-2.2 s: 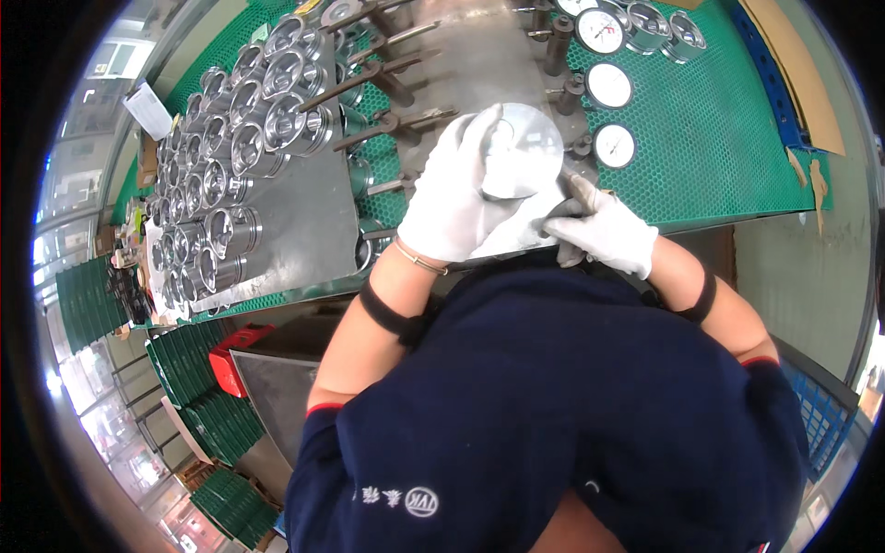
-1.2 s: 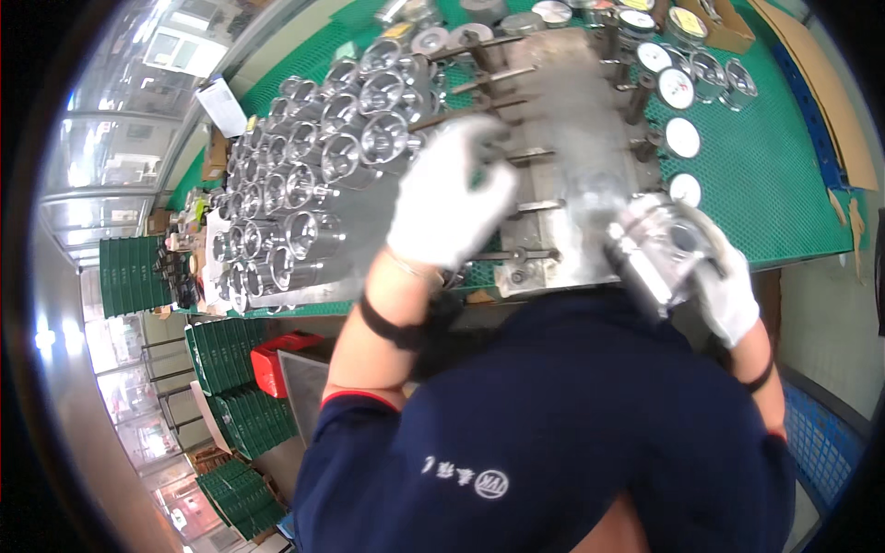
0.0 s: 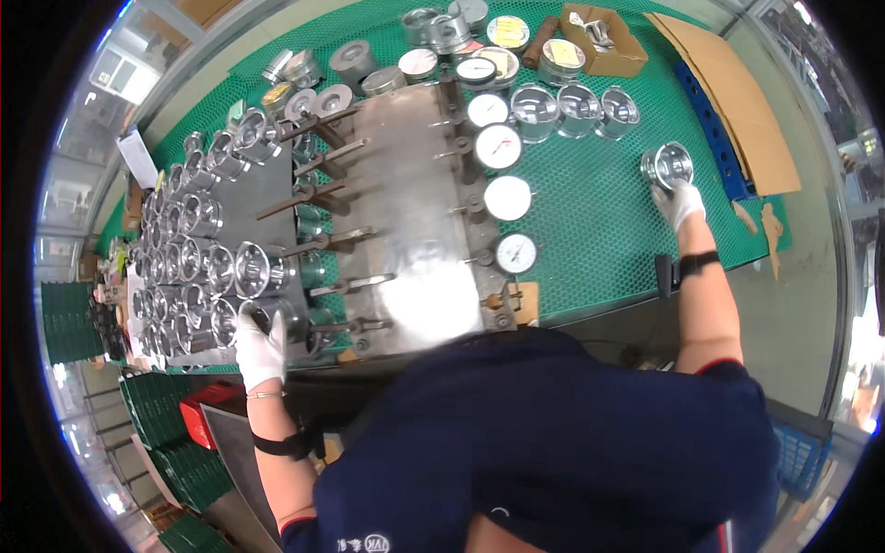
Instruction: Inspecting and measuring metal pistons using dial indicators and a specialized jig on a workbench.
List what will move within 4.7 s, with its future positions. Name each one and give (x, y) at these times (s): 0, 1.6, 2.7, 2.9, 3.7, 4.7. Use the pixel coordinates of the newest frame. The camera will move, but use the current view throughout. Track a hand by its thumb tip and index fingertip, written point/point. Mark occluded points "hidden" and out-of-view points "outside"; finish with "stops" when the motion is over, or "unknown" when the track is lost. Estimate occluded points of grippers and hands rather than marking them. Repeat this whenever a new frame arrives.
silver metal piston: (668, 166) (651, 126) stops
silver metal piston: (267, 322) (429, 277) (477, 293) (636, 162) (666, 166) (666, 166)
silver metal piston: (227, 321) (227, 321) (227, 321) (237, 322) (282, 329) (411, 281)
left hand: (273, 315)/(254, 307) (441, 312)/(410, 236) (383, 309)/(384, 258) (253, 283)/(218, 263) (241, 317)/(253, 306) (440, 307)/(416, 232)
right hand: (655, 188)/(660, 188) (463, 332)/(479, 278) (519, 288)/(502, 236) (658, 187)/(655, 175) (607, 184)/(605, 157) (461, 330)/(481, 274)

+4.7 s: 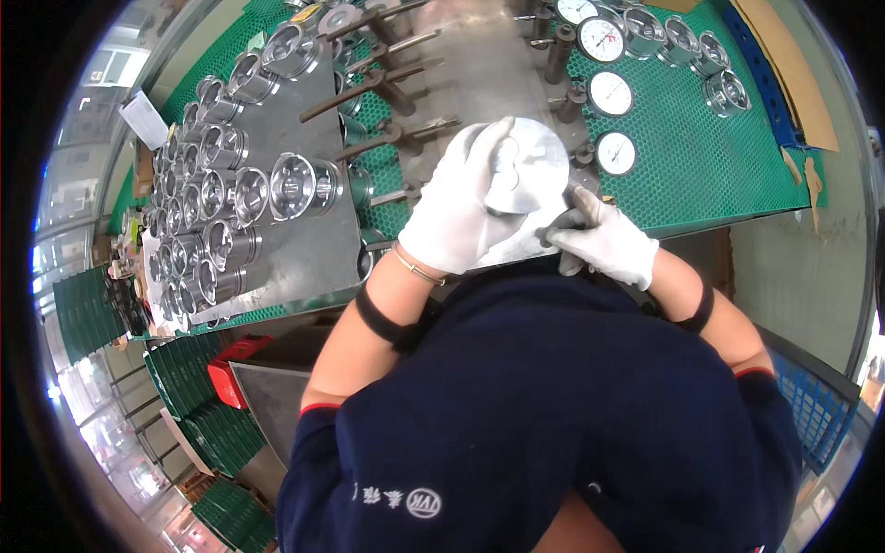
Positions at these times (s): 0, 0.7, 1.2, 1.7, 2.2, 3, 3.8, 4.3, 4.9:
silver metal piston: (524, 166) (526, 157) (741, 132) stops
silver metal piston: (304, 184) (304, 184) (311, 186) (295, 205) (459, 234) (522, 156) stops
left hand: (529, 211)/(508, 122) (533, 201)/(507, 113) (299, 175)/(265, 150) (305, 233)/(285, 227) (408, 246)/(421, 218) (533, 206)/(495, 117) (527, 202)/(495, 111) (535, 208)/(491, 119) (530, 205)/(490, 113)
right hand: (552, 239)/(561, 182) (554, 234)/(563, 177) (743, 148)/(739, 137) (746, 137)/(740, 145) (536, 285)/(507, 145) (548, 234)/(557, 182) (551, 234)/(555, 178) (553, 242)/(554, 172) (553, 238)/(562, 176)

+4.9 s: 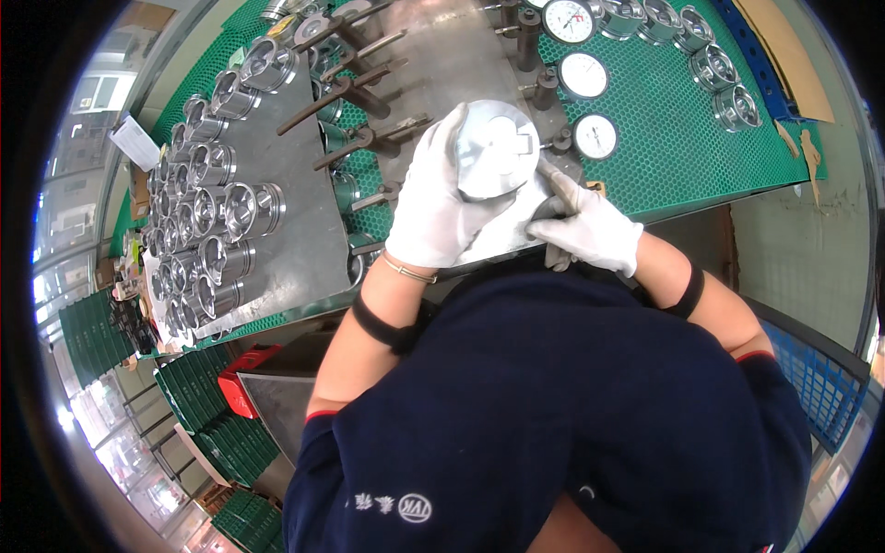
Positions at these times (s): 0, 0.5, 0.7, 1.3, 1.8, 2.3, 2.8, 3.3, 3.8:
silver metal piston: (495, 148) (493, 149) (488, 148) (497, 151) (492, 148) (536, 197) (756, 161) stops
silver metal piston: (254, 210) (254, 210) (254, 210) (254, 210) (254, 210) (254, 210) (252, 210) (275, 259) (484, 216)
left hand: (511, 197)/(460, 107) (506, 194)/(457, 107) (464, 199)/(439, 116) (497, 194)/(481, 112) (496, 191)/(476, 110) (510, 212)/(498, 165) (253, 237)/(236, 227) (250, 245)/(239, 252) (434, 236)/(416, 196)
right hand: (538, 228)/(544, 164) (536, 229)/(537, 164) (533, 226)/(539, 157) (539, 236)/(542, 165) (535, 234)/(538, 163) (558, 209)/(557, 137) (757, 169)/(753, 169) (748, 138)/(759, 132) (506, 259)/(485, 134)

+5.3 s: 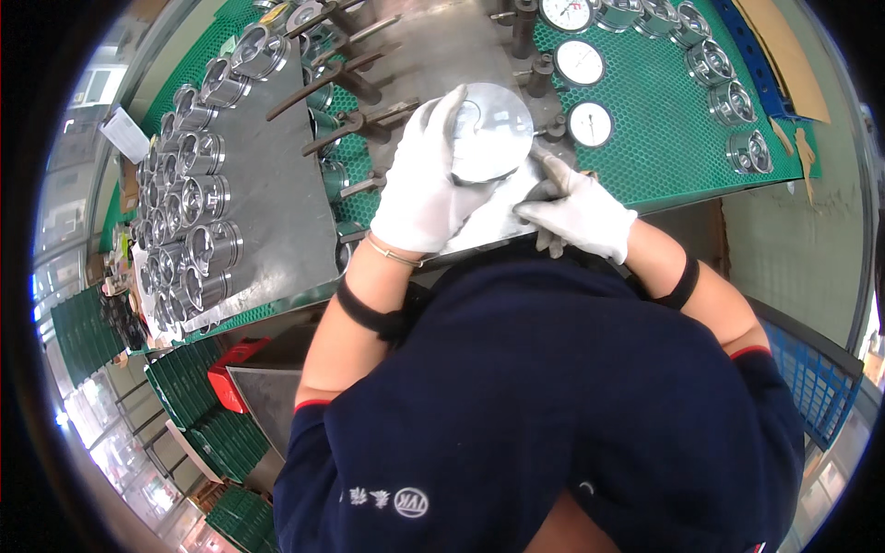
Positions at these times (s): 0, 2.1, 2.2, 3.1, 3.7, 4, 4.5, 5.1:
silver metal piston: (488, 133) (525, 178) (533, 179) (676, 60) (683, 47) stops
silver metal piston: (206, 286) hidden hidden hidden (306, 231) (465, 197) (489, 157) (491, 135)
silver metal piston: (214, 247) hidden hidden (237, 247) stops
left hand: (499, 176)/(459, 89) (494, 193)/(471, 135) (495, 203)/(481, 150) (224, 254)/(214, 247) (298, 247)/(262, 216) (440, 232)/(428, 147) (494, 205)/(459, 115) (492, 180)/(458, 93)
right hand: (523, 212)/(533, 152) (564, 191)/(544, 127) (580, 185)/(550, 123) (674, 68)/(669, 65) (640, 65)/(627, 34) (502, 267)/(461, 105) (525, 203)/(521, 116) (533, 213)/(536, 154)

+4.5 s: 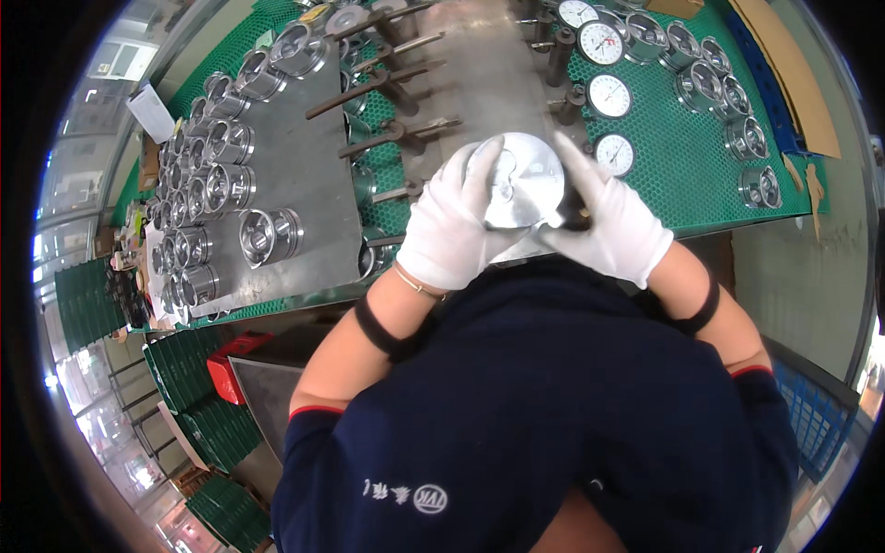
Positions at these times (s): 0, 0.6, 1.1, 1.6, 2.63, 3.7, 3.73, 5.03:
silver metal piston: (520, 180) (522, 158) (521, 156) (665, 166) (670, 73) stops
silver metal piston: (270, 235) (270, 235) (270, 235) (270, 235) (434, 217) (521, 158) (522, 157) hidden
left hand: (519, 224)/(496, 137) (519, 201)/(496, 116) (523, 199)/(494, 116) (372, 179)/(361, 134) (378, 236)/(403, 191) (525, 200)/(503, 115) (525, 200)/(503, 115) (227, 190)/(220, 160)
right hand: (548, 226)/(551, 143) (554, 236)/(560, 180) (551, 232)/(559, 176) (694, 163)/(683, 125) (542, 264)/(511, 145) (551, 233)/(562, 184) (550, 233)/(562, 183) (653, 114)/(645, 114)

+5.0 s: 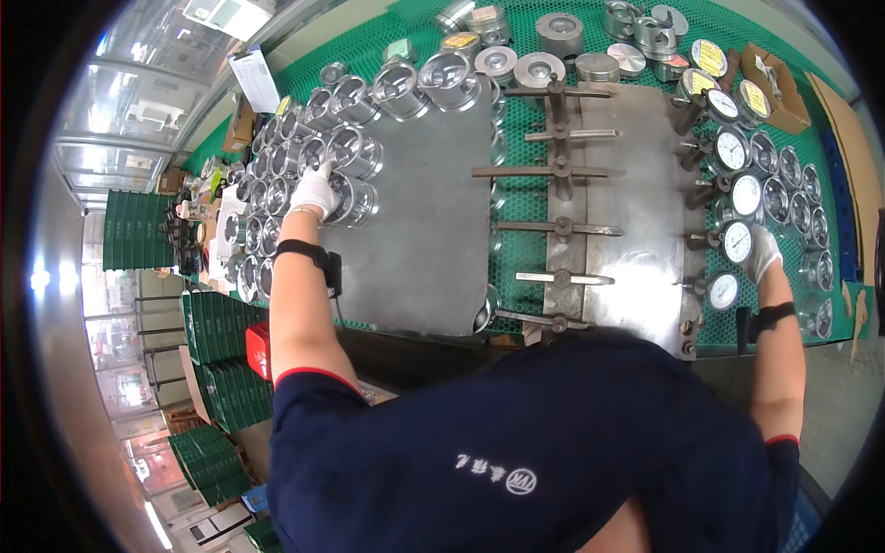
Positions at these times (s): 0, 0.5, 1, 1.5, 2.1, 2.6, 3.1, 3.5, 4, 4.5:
silver metal piston: (351, 202) (431, 298) (649, 354) (666, 317) (675, 299) (677, 297) (787, 307) (798, 260) (804, 295) (804, 295)
silver metal piston: hidden (364, 285) (389, 293) (389, 293) (389, 293) (389, 293) (389, 293) (377, 277) (521, 321) (640, 317)
silver metal piston: (355, 152) (431, 232) stops
silver metal piston: (314, 153) (373, 228) stops
left hand: (332, 194)/(330, 161) (410, 283)/(407, 250) (619, 341)/(635, 279) (632, 331)/(651, 260) (647, 314)/(655, 240) (647, 311)/(654, 238) (526, 248)/(507, 200) (391, 258)/(364, 262) (473, 320)/(481, 308) (618, 349)/(643, 281)
right hand: (744, 227)/(737, 225) (795, 239)/(794, 227) (634, 380)/(620, 300) (656, 335)/(681, 267) (656, 343)/(667, 288) (652, 345)/(664, 292) (795, 308)/(790, 281) (795, 262)/(788, 265) (692, 332)/(702, 264) (635, 344)/(648, 272)

